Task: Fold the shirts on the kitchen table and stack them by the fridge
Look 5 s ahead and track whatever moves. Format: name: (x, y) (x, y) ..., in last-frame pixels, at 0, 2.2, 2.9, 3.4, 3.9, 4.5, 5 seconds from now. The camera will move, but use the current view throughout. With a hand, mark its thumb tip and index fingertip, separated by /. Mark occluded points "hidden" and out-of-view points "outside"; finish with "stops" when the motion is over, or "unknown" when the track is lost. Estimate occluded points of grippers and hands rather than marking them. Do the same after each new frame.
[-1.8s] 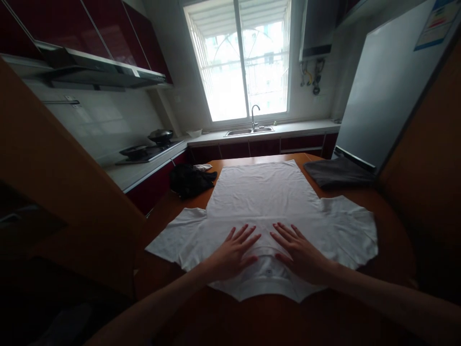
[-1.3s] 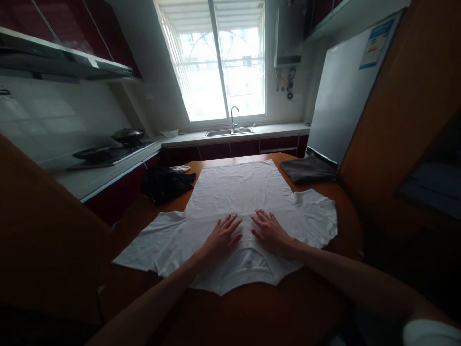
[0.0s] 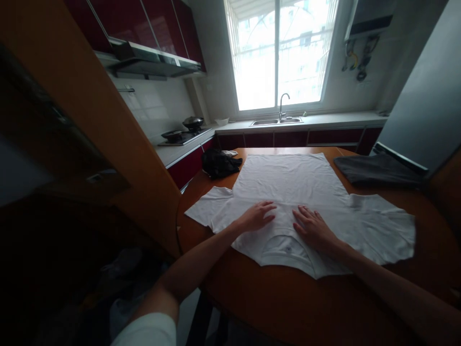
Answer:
right hand: (295, 224)/(293, 212) (295, 223)/(293, 213) (296, 223)/(294, 212) (296, 223)/(294, 212) (295, 223)/(293, 211) (308, 205)/(305, 194) (388, 215)/(393, 217)

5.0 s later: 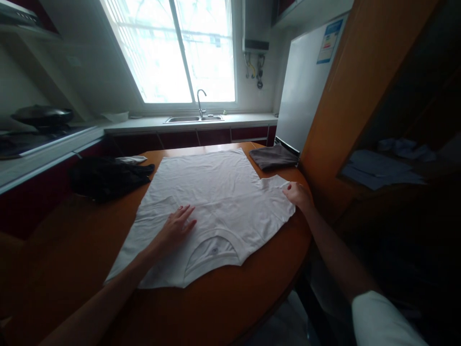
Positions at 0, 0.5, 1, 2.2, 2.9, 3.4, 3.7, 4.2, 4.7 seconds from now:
left hand: (194, 220)/(194, 208) (194, 219)/(195, 207) (194, 219)/(195, 208) (195, 220)/(198, 209) (194, 221)/(198, 210) (195, 221)/(200, 211) (192, 221)/(197, 211) (175, 212)/(180, 203) (178, 215)/(180, 206)
right hand: (284, 191)/(287, 191) (287, 179)/(285, 181) (246, 200)/(245, 201) (236, 206)/(237, 207) (239, 200)/(241, 204) (241, 187)/(239, 186) (240, 185)/(239, 185) (245, 184)/(242, 181) (248, 195)/(250, 186)

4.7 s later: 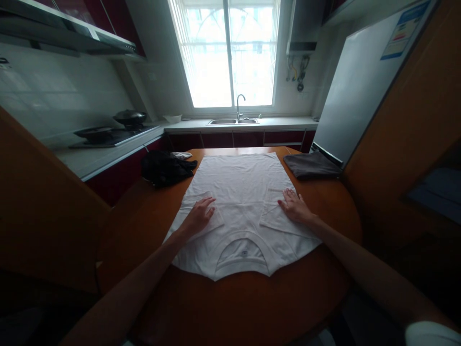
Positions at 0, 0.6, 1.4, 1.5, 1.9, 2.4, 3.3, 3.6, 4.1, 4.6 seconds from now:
left hand: (214, 208)/(216, 200) (236, 229)/(242, 213) (196, 200)/(194, 193) (196, 201)/(193, 194) (205, 204)/(200, 195) (219, 214)/(217, 202) (208, 206)/(201, 198) (213, 210)/(210, 200) (228, 231)/(233, 216) (192, 273)/(207, 255)
right hand: (280, 201)/(283, 192) (261, 218)/(262, 203) (284, 197)/(287, 188) (285, 199)/(289, 191) (283, 199)/(288, 191) (274, 206)/(277, 196) unknown

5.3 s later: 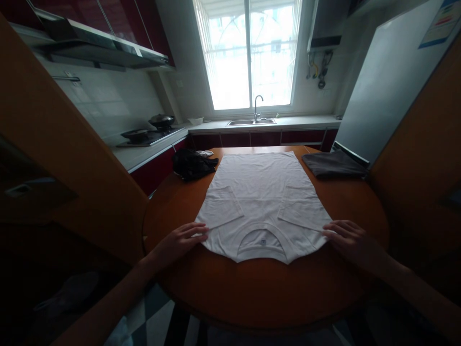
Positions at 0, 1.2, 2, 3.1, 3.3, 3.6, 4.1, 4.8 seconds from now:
white T-shirt: (259, 195) (263, 218) (261, 197) (260, 188) stops
left hand: (197, 238)/(210, 238) (187, 255)/(190, 259) (210, 207)/(209, 207) (216, 186)/(214, 187) (217, 188)/(215, 188) (215, 186)/(215, 186) (216, 189)/(217, 188) (242, 184)/(242, 186)
right hand: (330, 238)/(323, 238) (359, 250)/(355, 253) (313, 200)/(312, 202) (306, 181)/(304, 182) (305, 183)/(304, 184) (306, 181)/(304, 182) (305, 185)/(302, 186) (278, 182)/(280, 188)

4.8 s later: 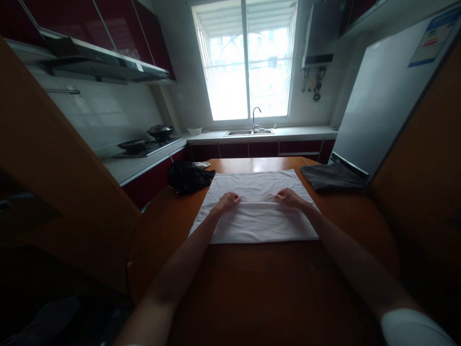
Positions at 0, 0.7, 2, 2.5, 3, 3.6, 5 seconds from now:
left hand: (240, 198)/(240, 201) (259, 211)/(260, 202) unknown
right hand: (277, 197)/(279, 203) (263, 209)/(264, 198) (270, 211)/(271, 201) (271, 212)/(272, 203) (271, 213)/(272, 203) (287, 208)/(289, 201) (289, 209)/(292, 201)

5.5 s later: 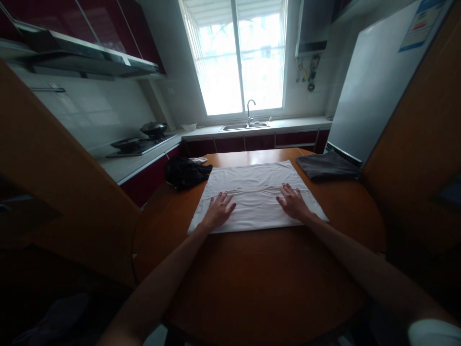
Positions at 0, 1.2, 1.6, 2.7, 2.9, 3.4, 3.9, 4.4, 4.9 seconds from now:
white T-shirt: (255, 194) (255, 195) (255, 195) (256, 196) (255, 195) (256, 211) (256, 220) (257, 219) (262, 228)
left hand: (235, 204)/(234, 195) (218, 223)/(220, 210) (202, 231)/(205, 215) (190, 232)/(198, 228) (191, 234)/(196, 230) (175, 249)/(182, 245) (156, 243)/(162, 243) (152, 243)/(152, 242) (190, 208)/(191, 210)
right hand: (278, 197)/(279, 188) (296, 214)/(293, 202) (308, 216)/(304, 204) (326, 220)/(314, 219) (327, 217)/(319, 218) (343, 230)/(338, 229) (356, 223)/(351, 224) (362, 222)/(358, 225) (318, 195)/(320, 198)

